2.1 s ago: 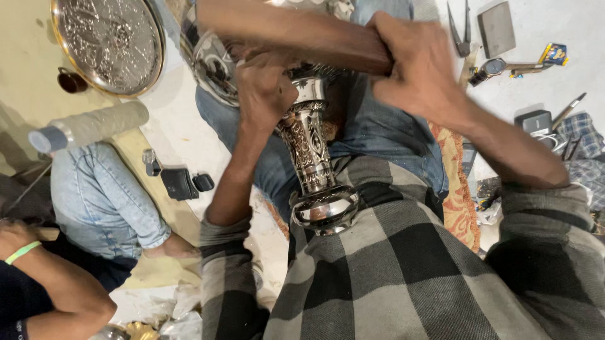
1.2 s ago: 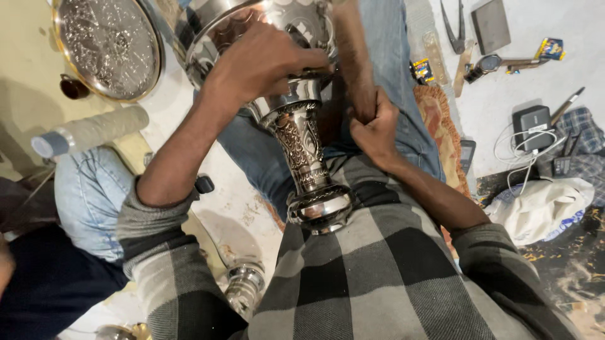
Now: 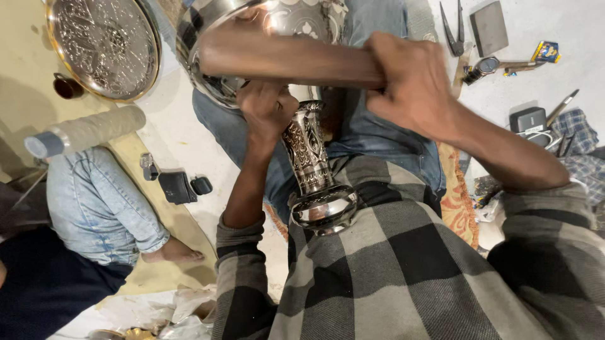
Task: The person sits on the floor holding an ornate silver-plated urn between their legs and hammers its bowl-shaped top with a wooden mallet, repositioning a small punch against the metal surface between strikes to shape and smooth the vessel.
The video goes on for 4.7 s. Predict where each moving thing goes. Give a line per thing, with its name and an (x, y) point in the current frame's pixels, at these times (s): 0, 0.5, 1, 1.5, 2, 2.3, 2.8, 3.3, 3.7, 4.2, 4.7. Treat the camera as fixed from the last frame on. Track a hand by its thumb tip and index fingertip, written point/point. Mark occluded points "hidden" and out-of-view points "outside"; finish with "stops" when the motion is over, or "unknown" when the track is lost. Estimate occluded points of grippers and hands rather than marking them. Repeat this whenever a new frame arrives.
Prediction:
wooden mallet stick: (302, 62) (336, 39) (290, 53) (420, 59) (369, 77) (360, 64) (354, 56) (358, 60) (332, 70) (370, 79) (377, 63)
small metal punch: hidden (283, 68) (302, 68) (322, 67) (333, 84) (290, 47) (310, 67) (274, 71) (246, 74) (212, 77) (255, 49)
left hand: (273, 90)/(281, 71) (271, 80)/(278, 55) (280, 82)/(288, 65) (287, 69)/(319, 55) (302, 75)/(332, 75) (281, 42)/(292, 37) (286, 77)/(305, 57) (282, 81)/(295, 58) (287, 83)/(297, 73) (231, 76)/(206, 66) (266, 54)/(244, 34)
right hand: (375, 87)/(381, 61) (362, 76)/(366, 60) (368, 85)/(378, 59) (379, 85)/(420, 70) (341, 110)/(351, 104) (336, 114)/(346, 104) (356, 98)/(369, 86) (394, 100)/(407, 88) (394, 108)/(405, 89) (375, 127)/(386, 117) (375, 122)/(383, 108)

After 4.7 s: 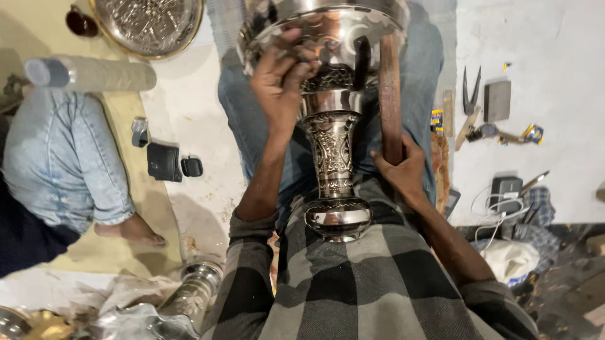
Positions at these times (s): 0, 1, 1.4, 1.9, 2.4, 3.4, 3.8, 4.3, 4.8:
wooden mallet stick: (390, 102) (409, 84) (411, 93) (426, 100) (371, 67) (325, 80) (328, 64) (365, 46) (414, 69)
small metal punch: (298, 52) (361, 58) (380, 73) (375, 83) hidden hidden hidden hidden (365, 67)
left hand: (305, 60)/(295, 35) (352, 72)/(360, 50) (343, 58)/(366, 65) (353, 69)/(374, 76) (318, 85)/(330, 72) (325, 86)/(321, 73) (340, 82)/(342, 74) (319, 60)/(329, 48) (355, 73)/(363, 58)
right hand: (375, 153)/(385, 143) (391, 139)/(405, 128) (394, 147)/(411, 141) (413, 131)/(427, 124) (449, 105)/(463, 80) (401, 61)/(397, 44) (418, 82)/(417, 46) (428, 93)/(436, 77) (391, 131)/(406, 126)

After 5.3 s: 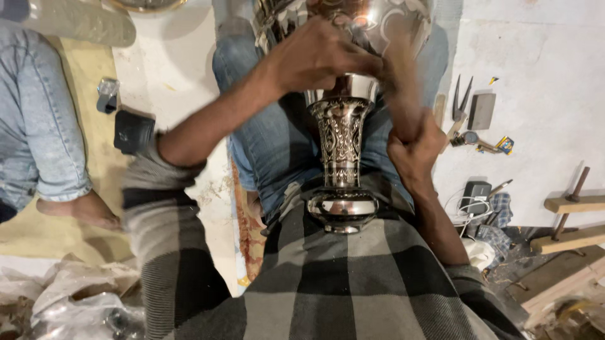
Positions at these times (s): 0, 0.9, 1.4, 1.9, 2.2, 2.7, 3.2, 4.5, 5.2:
wooden mallet stick: (404, 87) (406, 114) (435, 99) (388, 54) (369, 44) (334, 48) (420, 45) (432, 108) (406, 72)
small metal punch: (372, 71) (372, 91) (371, 80) hidden hidden hidden (377, 46) (378, 74) hidden
left hand: (352, 52)/(383, 70) (340, 75)/(374, 89) (348, 51)/(374, 68) (333, 62)/(347, 54) (316, 66)/(327, 57) (306, 64)/(308, 59) (364, 55)/(375, 40) (348, 63)/(382, 74) (338, 45)/(374, 57)
right hand: (398, 120)/(413, 115) (379, 121)/(401, 118) (393, 119)/(404, 117) (437, 110)/(451, 89) (446, 81)/(461, 43) (436, 73)/(446, 40) (389, 113)/(401, 103) (385, 129)/(396, 127) (410, 115)/(422, 107)

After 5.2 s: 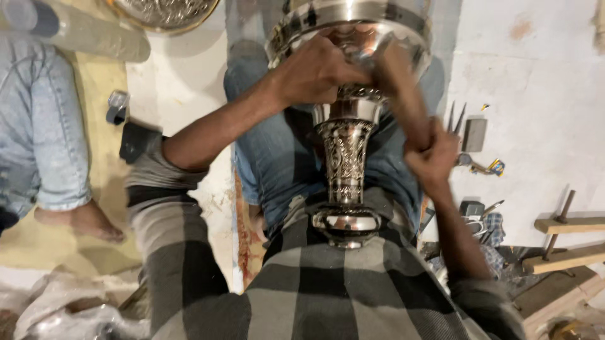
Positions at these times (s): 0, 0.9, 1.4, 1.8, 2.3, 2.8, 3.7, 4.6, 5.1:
wooden mallet stick: (405, 96) (314, 39) (391, 75) (409, 89) (429, 54) (339, 60) (310, 55) (411, 106) (418, 124)
small metal punch: hidden hidden hidden (372, 73) (360, 68) hidden hidden (375, 95) (346, 65)
left hand: (343, 69)/(377, 81) (322, 80)/(318, 58) (329, 79)/(362, 68) (353, 70)/(371, 68) (330, 76)/(357, 66) (320, 81)/(322, 67) (324, 86)/(326, 68) (335, 107)/(369, 97) (339, 69)/(349, 60)
right hand: (408, 136)/(419, 129) (406, 75)/(413, 43) (430, 121)/(443, 99) (402, 142)/(415, 136) (439, 107)/(453, 97) (410, 68)/(403, 30) (399, 77)/(394, 52) (407, 134)/(416, 136) (392, 152)/(403, 149)

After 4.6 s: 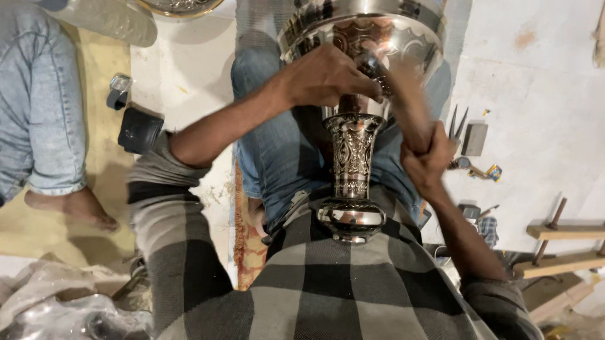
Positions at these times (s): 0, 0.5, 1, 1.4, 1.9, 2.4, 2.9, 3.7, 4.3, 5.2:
wooden mallet stick: (412, 109) (418, 127) (427, 62) (372, 67) (345, 62) (314, 66) (371, 70) (430, 85) (380, 65) (313, 67)
small metal punch: (378, 95) (352, 62) (363, 66) hidden hidden hidden hidden (365, 63) hidden hidden
left hand: (337, 106)/(372, 97) (344, 67)/(355, 58) (334, 65)/(364, 58) (330, 79)/(345, 69) (328, 80)/(334, 72) (339, 85)/(341, 75) (349, 90)/(362, 72) (341, 63)/(368, 56) (334, 85)/(354, 75) (329, 85)/(334, 75)
right hand: (406, 136)/(415, 138) (391, 153)/(402, 150) (423, 112)/(440, 109) (445, 99)/(452, 72) (418, 66)/(417, 42) (404, 72)/(404, 56) (437, 101)/(447, 80) (414, 134)/(427, 126) (438, 108)/(444, 81) (404, 76)/(401, 52)

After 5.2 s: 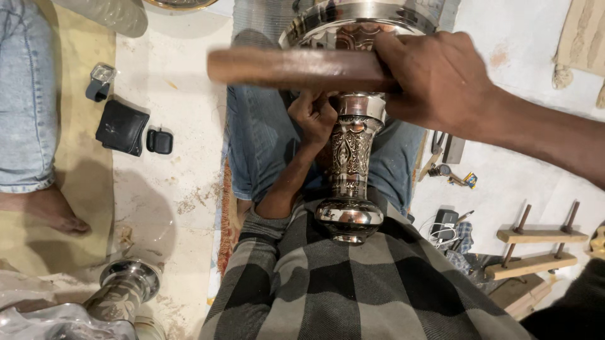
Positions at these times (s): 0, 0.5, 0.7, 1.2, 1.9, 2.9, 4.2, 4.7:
wooden mallet stick: (312, 70) (323, 76) (313, 75) (378, 69) (357, 72) (420, 113) (386, 112) (411, 77)
small metal punch: hidden hidden hidden hidden hidden (369, 150) (372, 84) (349, 79)
left hand: (323, 89)/(328, 81) (320, 83)/(325, 79) (324, 92)/(329, 84) (331, 85)/(352, 78) (316, 78)/(314, 67) (358, 153)/(373, 145) (351, 85)/(380, 83) (328, 73)/(354, 69)
right hand: (398, 84)/(397, 61) (394, 70)/(399, 57) (389, 87)/(389, 62) (436, 108)/(439, 86) (406, 119)/(413, 101) (366, 155)/(375, 151) (381, 149)/(392, 149) (410, 124)/(426, 122)

